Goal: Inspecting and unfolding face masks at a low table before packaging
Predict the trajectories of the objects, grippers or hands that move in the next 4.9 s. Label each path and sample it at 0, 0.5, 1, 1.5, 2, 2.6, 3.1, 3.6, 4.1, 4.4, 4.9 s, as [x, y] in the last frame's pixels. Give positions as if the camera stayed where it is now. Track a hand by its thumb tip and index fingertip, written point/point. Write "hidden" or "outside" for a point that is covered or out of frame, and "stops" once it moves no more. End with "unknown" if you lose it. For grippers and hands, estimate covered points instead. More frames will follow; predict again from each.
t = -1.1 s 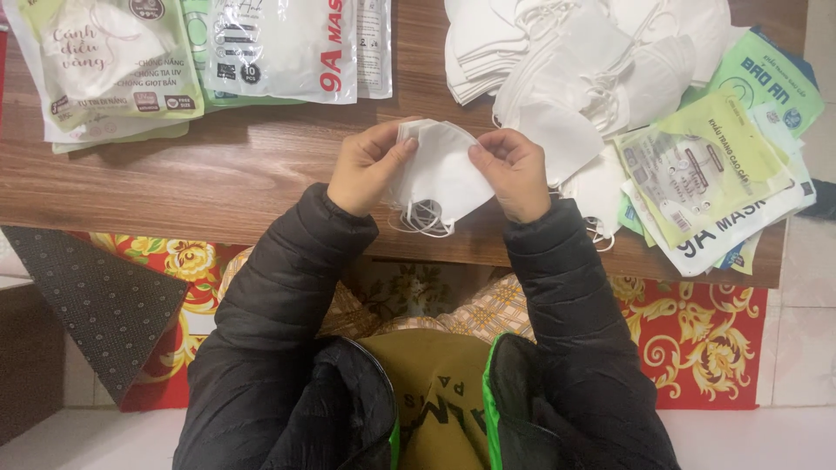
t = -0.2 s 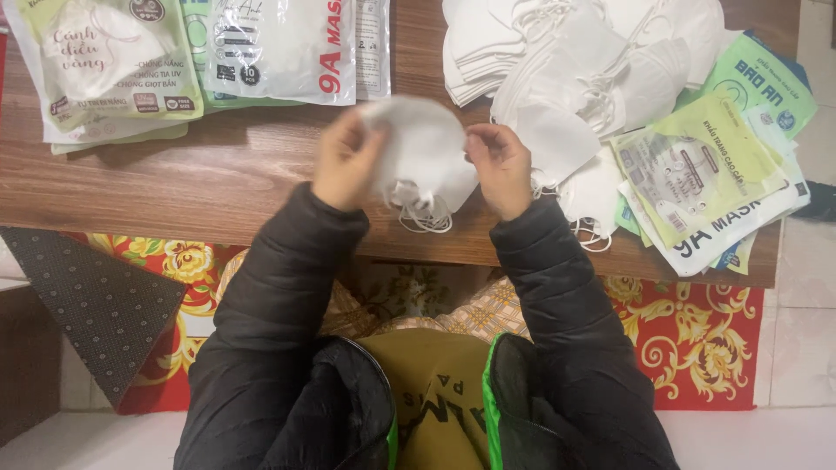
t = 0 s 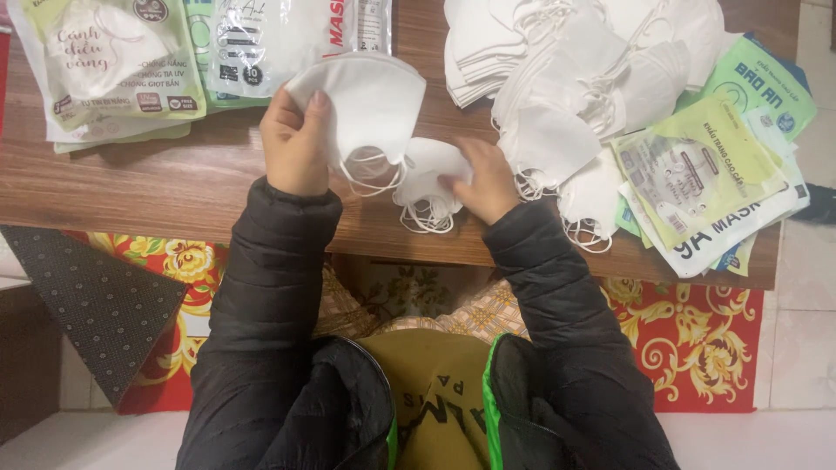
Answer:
stack of white face masks: [366, 107] [392, 133] [413, 161] [406, 148] [376, 118] [400, 142] [404, 145] [409, 161] [428, 176] [410, 151] [410, 151]
small bunch of white face masks: [431, 176] [431, 176] [431, 176] [431, 176] [429, 181] [484, 133] [471, 130] stops
white face mask: hidden hidden hidden hidden hidden hidden [499, 111] [448, 171] [440, 184] hidden hidden
left hand: [323, 99]/[319, 77] [356, 116]/[372, 96] [404, 132]/[412, 122] [383, 116]/[385, 112] [334, 91]/[340, 85] [369, 112]/[376, 110] [377, 117]/[382, 112] [401, 132]/[407, 130] [414, 149]/[420, 144] [391, 128]/[398, 124] [392, 130]/[394, 124]
right hand: [444, 179]/[455, 138] [473, 144]/[472, 140] [463, 150]/[470, 142] [463, 144]/[465, 136] [435, 189]/[451, 150] [509, 138]/[522, 116] [514, 127]/[519, 121] [471, 148]/[476, 141] [461, 156]/[466, 150] [492, 144]/[512, 111] [501, 132]/[505, 126]

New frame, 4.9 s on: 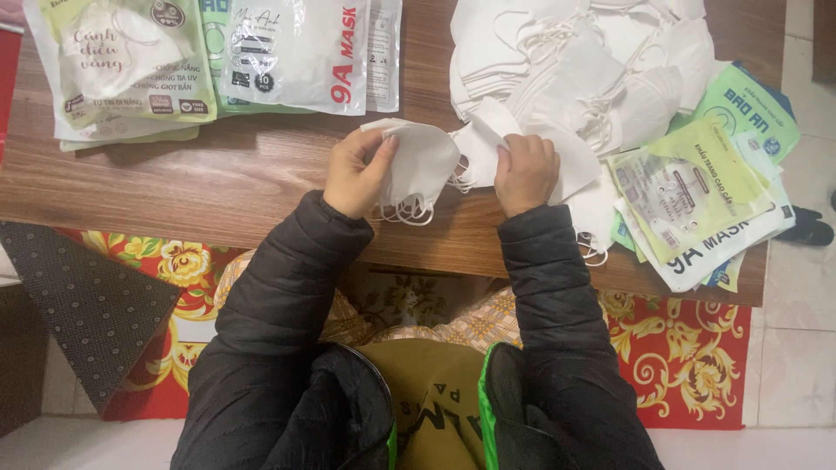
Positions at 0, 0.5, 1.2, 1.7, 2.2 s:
white face mask: [494, 131] [453, 182] hidden hidden hidden
white face mask: hidden hidden hidden [497, 129] [490, 154]
right hand: [501, 147]/[505, 141] [464, 166]/[470, 160] [481, 147]/[490, 142] [504, 155]/[515, 137] [514, 137]/[529, 127]

